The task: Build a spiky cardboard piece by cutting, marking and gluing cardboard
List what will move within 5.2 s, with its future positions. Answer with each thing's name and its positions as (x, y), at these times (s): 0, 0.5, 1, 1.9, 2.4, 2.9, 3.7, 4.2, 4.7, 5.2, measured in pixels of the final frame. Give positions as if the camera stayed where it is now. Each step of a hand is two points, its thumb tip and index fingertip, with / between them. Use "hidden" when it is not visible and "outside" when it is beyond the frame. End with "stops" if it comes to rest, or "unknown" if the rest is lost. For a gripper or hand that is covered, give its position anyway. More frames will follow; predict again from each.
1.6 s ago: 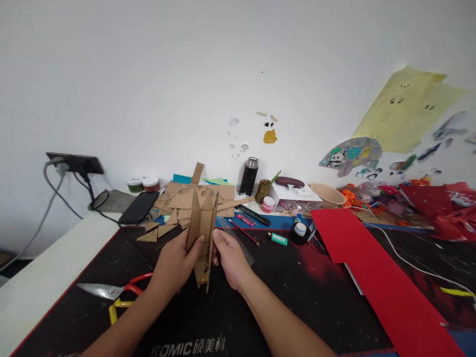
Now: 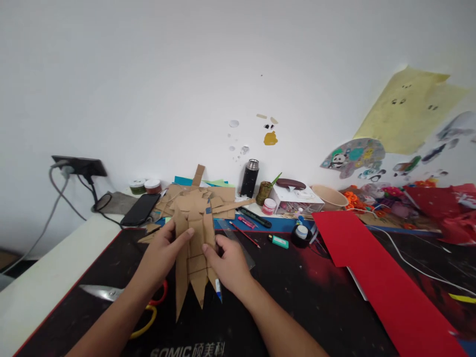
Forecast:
spiky folded cardboard piece: (196, 253) (191, 267) (193, 265) (192, 265) (202, 245) (211, 240) (211, 239) (211, 245) (214, 246) (215, 251)
left hand: (196, 227)/(194, 216) (200, 234)/(199, 225) (201, 235)/(199, 230) (203, 229)/(201, 223) (214, 213)/(212, 209) (220, 210)/(218, 213) (220, 213)/(219, 218) (223, 215)/(220, 220) (226, 215)/(218, 223) (228, 219)/(220, 223)
right hand: (203, 247)/(216, 257) (209, 237)/(208, 245) (211, 236)/(207, 241) (213, 230)/(213, 228) (225, 210)/(224, 215) (228, 213)/(225, 217) (225, 218)/(219, 222) (228, 219)/(221, 222) (230, 218)/(224, 220) (235, 215)/(232, 214)

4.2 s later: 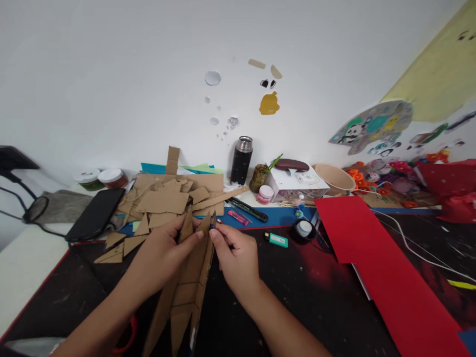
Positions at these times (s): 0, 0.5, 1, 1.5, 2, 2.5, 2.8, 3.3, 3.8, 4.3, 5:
spiky folded cardboard piece: (190, 273) (193, 275) (194, 282) (198, 284) (203, 280) (195, 277) (200, 281) (194, 276) (198, 266) (198, 272) (192, 284)
left hand: (204, 229)/(202, 231) (207, 230)/(199, 236) (211, 237)/(202, 236) (211, 237)/(201, 236) (211, 238)/(202, 240) (205, 228)/(200, 234) (207, 230)/(201, 238) (196, 221)/(192, 225) (195, 219)/(194, 221) (198, 226)/(195, 227) (199, 229)/(197, 229)
right hand: (212, 231)/(204, 231) (215, 232)/(207, 230) (221, 227)/(218, 220) (224, 225)/(217, 224) (220, 228)/(215, 241) (216, 234)/(218, 249) (215, 234)/(219, 250) (209, 241)/(216, 253) (209, 241)/(212, 250) (214, 237)/(210, 237) (208, 245)/(202, 247)

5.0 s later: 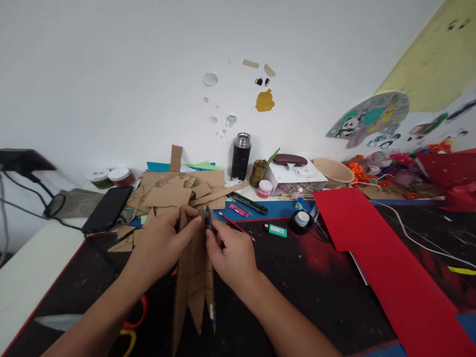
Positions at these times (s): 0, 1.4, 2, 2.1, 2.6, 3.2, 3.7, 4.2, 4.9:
spiky folded cardboard piece: (196, 266) (192, 267) (196, 250) (195, 250) (198, 259) (207, 239) (204, 234) (205, 241) (205, 242)
left hand: (201, 217)/(199, 218) (203, 205)/(207, 209) (204, 213)/(197, 221) (203, 213)/(196, 222) (206, 223)/(201, 228) (215, 224)/(213, 225) (211, 220)/(216, 221) (221, 232)/(218, 229) (215, 227)/(217, 227)
right hand: (210, 232)/(204, 235) (208, 233)/(201, 236) (215, 223)/(217, 234) (215, 224)/(220, 238) (214, 230)/(216, 240) (228, 214)/(237, 227) (223, 215)/(213, 217) (216, 223)/(206, 222) (217, 227)/(203, 227)

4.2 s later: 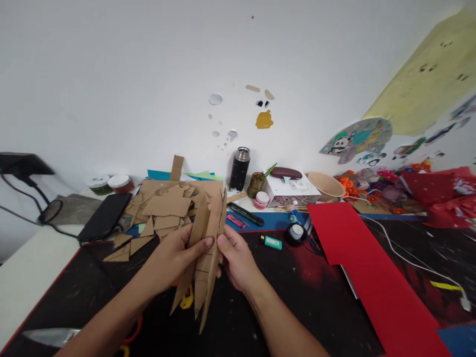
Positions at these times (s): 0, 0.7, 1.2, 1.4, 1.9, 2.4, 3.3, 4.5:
spiky folded cardboard piece: (205, 253) (204, 254) (205, 252) (205, 251) (206, 255) (206, 255) (206, 254) (216, 254)
left hand: (221, 245)/(217, 241) (215, 240)/(216, 238) (215, 239)/(215, 240) (217, 238)/(217, 238) (222, 243)/(221, 245) (215, 230)/(220, 240) (221, 261)/(222, 245) (225, 264)/(230, 242)
right hand: (217, 236)/(206, 234) (217, 239)/(202, 238) (216, 237)/(205, 246) (216, 234)/(207, 246) (217, 234)/(207, 241) (213, 233)/(206, 235) (228, 226)/(213, 236) (238, 218)/(214, 223)

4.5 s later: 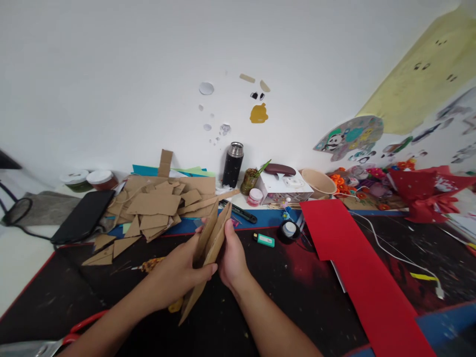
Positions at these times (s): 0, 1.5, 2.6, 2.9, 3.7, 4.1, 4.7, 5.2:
spiky folded cardboard piece: (207, 255) (217, 250) (214, 253) (212, 255) (207, 260) (211, 263) (212, 266) (207, 254)
left hand: (216, 266)/(222, 241) (220, 283)/(228, 242) (222, 269)/(228, 243) (220, 268)/(223, 259) (224, 264)/(215, 269) (224, 267)/(220, 268) (224, 268)/(221, 268) (219, 258)/(220, 239)
right hand: (230, 217)/(204, 223) (239, 214)/(213, 223) (232, 216)/(209, 229) (235, 215)/(209, 223) (234, 217)/(208, 227) (239, 214)/(213, 227) (236, 213)/(212, 229) (229, 215)/(208, 218)

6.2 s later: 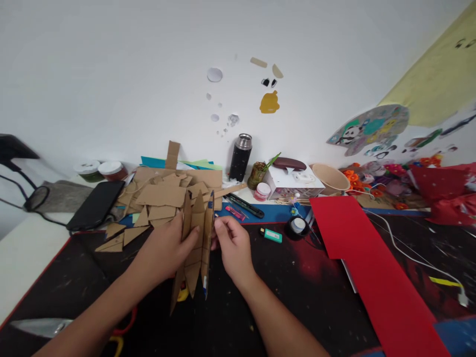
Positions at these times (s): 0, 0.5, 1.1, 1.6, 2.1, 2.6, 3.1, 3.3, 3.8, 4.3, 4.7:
spiky folded cardboard piece: (195, 241) (192, 257) (191, 261) (193, 262) (191, 250) (190, 249) (187, 252) (188, 253) (190, 254) (189, 266) (191, 265)
left hand: (198, 226)/(194, 226) (208, 232)/(208, 243) (204, 234)/(213, 233) (203, 237)/(211, 235) (198, 224)/(202, 208) (193, 215)/(194, 203) (192, 222)/(188, 214) (192, 222)/(190, 216) (193, 222)/(195, 215) stops
right hand: (214, 220)/(212, 228) (213, 222)/(214, 236) (209, 229)/(196, 238) (210, 232)/(194, 242) (208, 226)/(194, 232) (195, 242)/(194, 244) (192, 245)/(193, 251) (193, 246)/(196, 255) (199, 240)/(195, 232) (205, 233)/(202, 224) (206, 231)/(203, 221)

